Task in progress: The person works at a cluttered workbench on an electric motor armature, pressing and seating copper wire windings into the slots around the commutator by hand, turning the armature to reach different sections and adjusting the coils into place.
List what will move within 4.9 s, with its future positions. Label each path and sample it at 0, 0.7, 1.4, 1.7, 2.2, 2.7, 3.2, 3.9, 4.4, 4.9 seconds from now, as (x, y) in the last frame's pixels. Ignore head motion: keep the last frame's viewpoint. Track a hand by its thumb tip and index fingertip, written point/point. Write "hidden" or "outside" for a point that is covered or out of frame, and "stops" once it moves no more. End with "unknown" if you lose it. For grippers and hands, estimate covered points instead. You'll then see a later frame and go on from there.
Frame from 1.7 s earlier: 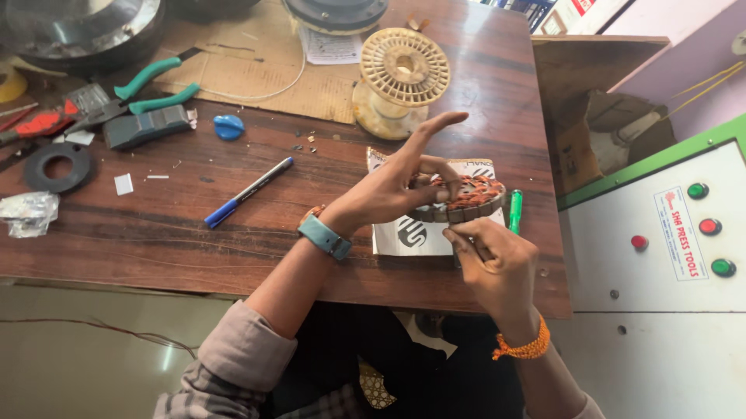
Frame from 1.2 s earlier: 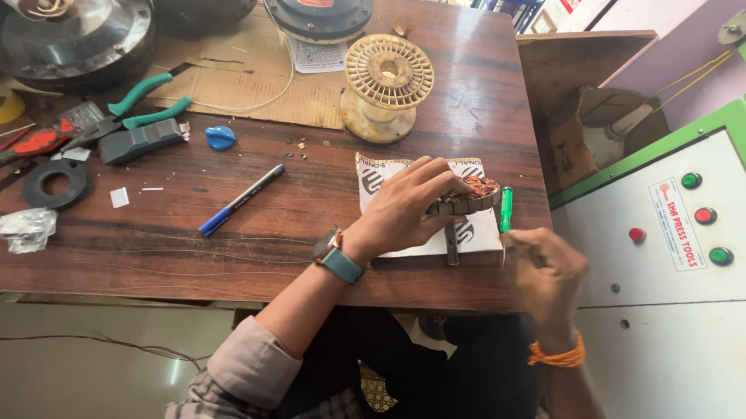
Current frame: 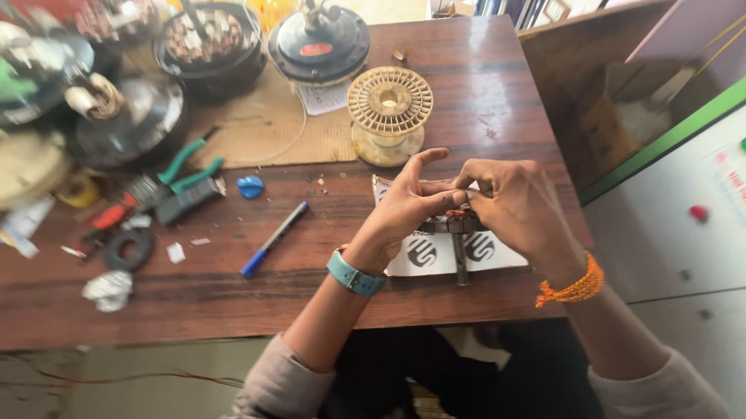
copper-wound motor armature with shaft: (455, 221) (451, 221) (458, 213) (457, 215) (452, 224) (437, 239) (425, 242) (450, 231) (455, 222) (451, 224)
left hand: (462, 198)/(445, 154) (439, 216)/(420, 138) (438, 242)/(446, 163) (450, 248)/(449, 187) (438, 262)/(453, 224) (416, 273)/(424, 244) (396, 261)/(404, 261) (434, 250)/(442, 220) (440, 245)/(454, 214) (439, 258)/(452, 217)
right hand: (462, 189)/(458, 184) (451, 220)/(453, 215) (446, 243)/(450, 239) (445, 240)/(445, 238) (453, 266)/(455, 267) (406, 297)/(407, 285) (382, 285)/(384, 274) (422, 266)/(428, 258) (429, 265)/(434, 259) (492, 301)/(474, 313)

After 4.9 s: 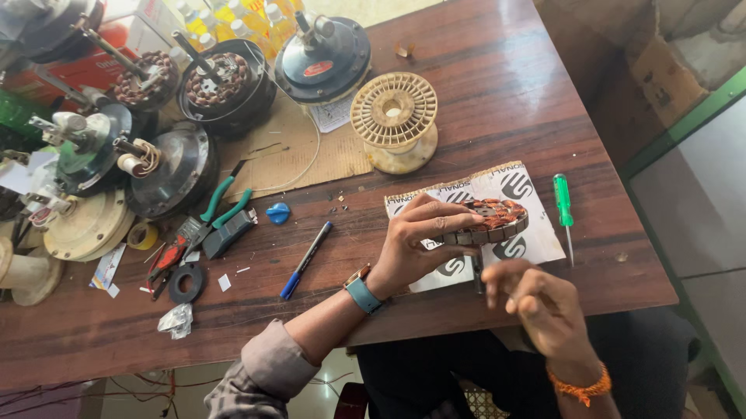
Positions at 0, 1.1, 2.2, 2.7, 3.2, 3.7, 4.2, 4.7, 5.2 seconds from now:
copper-wound motor armature with shaft: (480, 221) (488, 221) (492, 225) (502, 216) (499, 216) (507, 211) (503, 215) (497, 222) (508, 212)
left hand: (473, 256)/(479, 214) (485, 257)/(489, 217) (493, 227)/(461, 156) (489, 223)/(475, 144) (483, 225)/(483, 148) (506, 248)/(497, 172) (504, 243)/(495, 216) (519, 256)/(503, 198) (502, 224)/(477, 149)
right hand: (531, 299)/(515, 310) (517, 263)/(507, 265) (493, 210)/(496, 198) (504, 224)/(514, 216) (501, 257)/(501, 253) (513, 257)/(518, 248) (556, 226)/(557, 218) (514, 195)/(516, 186) (503, 216)/(515, 202)

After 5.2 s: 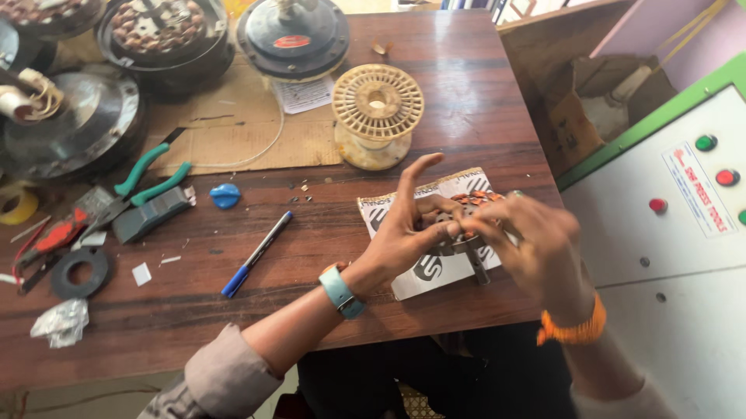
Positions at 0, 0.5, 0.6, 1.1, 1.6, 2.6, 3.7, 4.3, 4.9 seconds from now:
left hand: (463, 232)/(441, 158) (476, 255)/(475, 194) (485, 257)/(480, 209) (462, 246)/(476, 215) (464, 215)/(450, 151) (458, 241)/(475, 160) (474, 209)/(450, 146) (458, 215)/(459, 138) (445, 213)/(450, 145)
right hand: (468, 224)/(480, 212) (474, 262)/(477, 269) (479, 263)/(481, 270) (509, 227)/(515, 222) (471, 199)/(479, 193) (453, 265)/(450, 263) (475, 191)/(484, 185) (460, 249)/(466, 241) (447, 241)/(450, 236)

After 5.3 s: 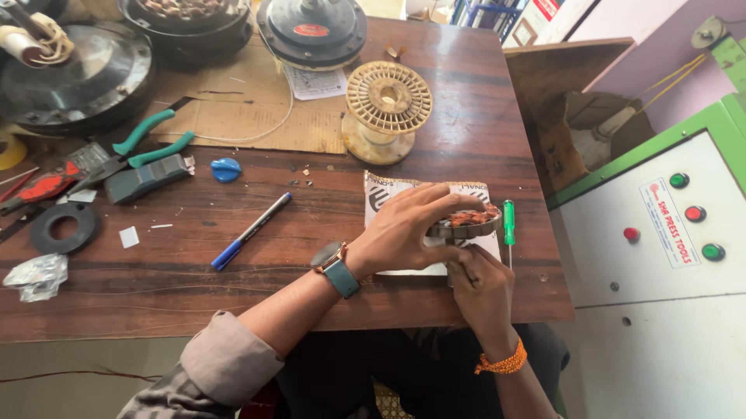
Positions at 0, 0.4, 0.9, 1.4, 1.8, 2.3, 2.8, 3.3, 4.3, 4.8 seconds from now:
left hand: (464, 257)/(479, 201) (459, 243)/(463, 215) (458, 244)/(470, 218) (455, 259)/(466, 207) (456, 250)/(460, 224) (460, 245)/(440, 227) (452, 227)/(436, 221) (470, 260)/(484, 212) (462, 245)/(465, 213) (456, 218)/(433, 151)
right hand: (448, 258)/(448, 250) (506, 255)/(506, 251) (517, 253)/(519, 247) (517, 262)/(517, 260) (513, 264)/(512, 264) (510, 267)/(508, 268) (496, 274)/(495, 273) (497, 274)/(494, 273) (488, 199)/(488, 195) (458, 186)/(470, 182)

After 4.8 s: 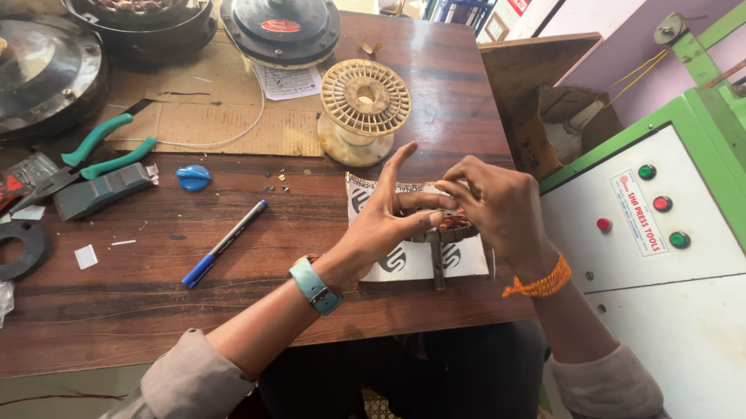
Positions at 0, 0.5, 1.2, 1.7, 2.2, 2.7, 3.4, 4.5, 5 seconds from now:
left hand: (440, 219)/(413, 150) (431, 223)/(436, 150) (444, 258)/(448, 212) (438, 247)/(441, 222) (452, 258)/(443, 188) (433, 227)/(420, 151) (446, 264)/(445, 180) (437, 214)/(407, 148) (448, 230)/(414, 151)
right hand: (440, 186)/(452, 181) (478, 246)/(477, 230) (448, 275)/(461, 260) (511, 236)/(517, 234) (455, 195)/(463, 192) (434, 229)/(449, 221) (430, 265)/(434, 264) (443, 187)/(460, 187) (433, 192)/(447, 186)

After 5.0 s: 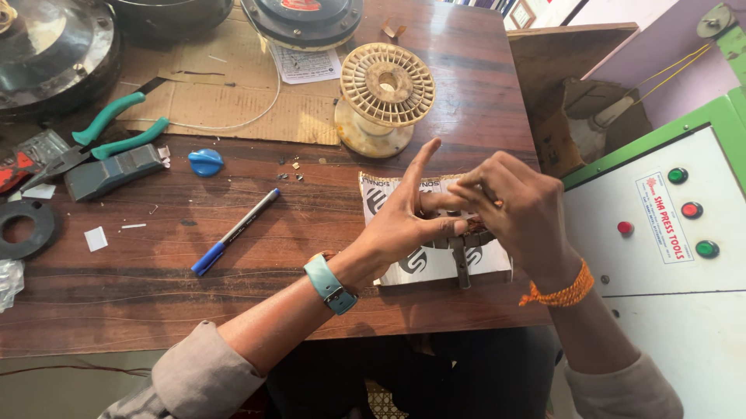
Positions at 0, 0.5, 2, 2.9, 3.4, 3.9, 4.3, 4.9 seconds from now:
copper-wound motor armature with shaft: (457, 230) (454, 229) (462, 215) (448, 220) (451, 219) (439, 221) (437, 228) (453, 217)
left hand: (465, 228)/(432, 143) (445, 206)/(429, 157) (464, 249)/(452, 212) (435, 243)/(457, 212) (436, 240)/(458, 212) (444, 206)/(415, 147) (444, 209)/(412, 146) (440, 220)/(451, 151)
right hand: (451, 188)/(466, 183) (468, 203)/(480, 198) (451, 273)/(454, 271) (509, 268)/(512, 262) (506, 194)/(508, 194) (447, 186)/(458, 179) (439, 186)/(455, 180) (445, 243)/(452, 236)

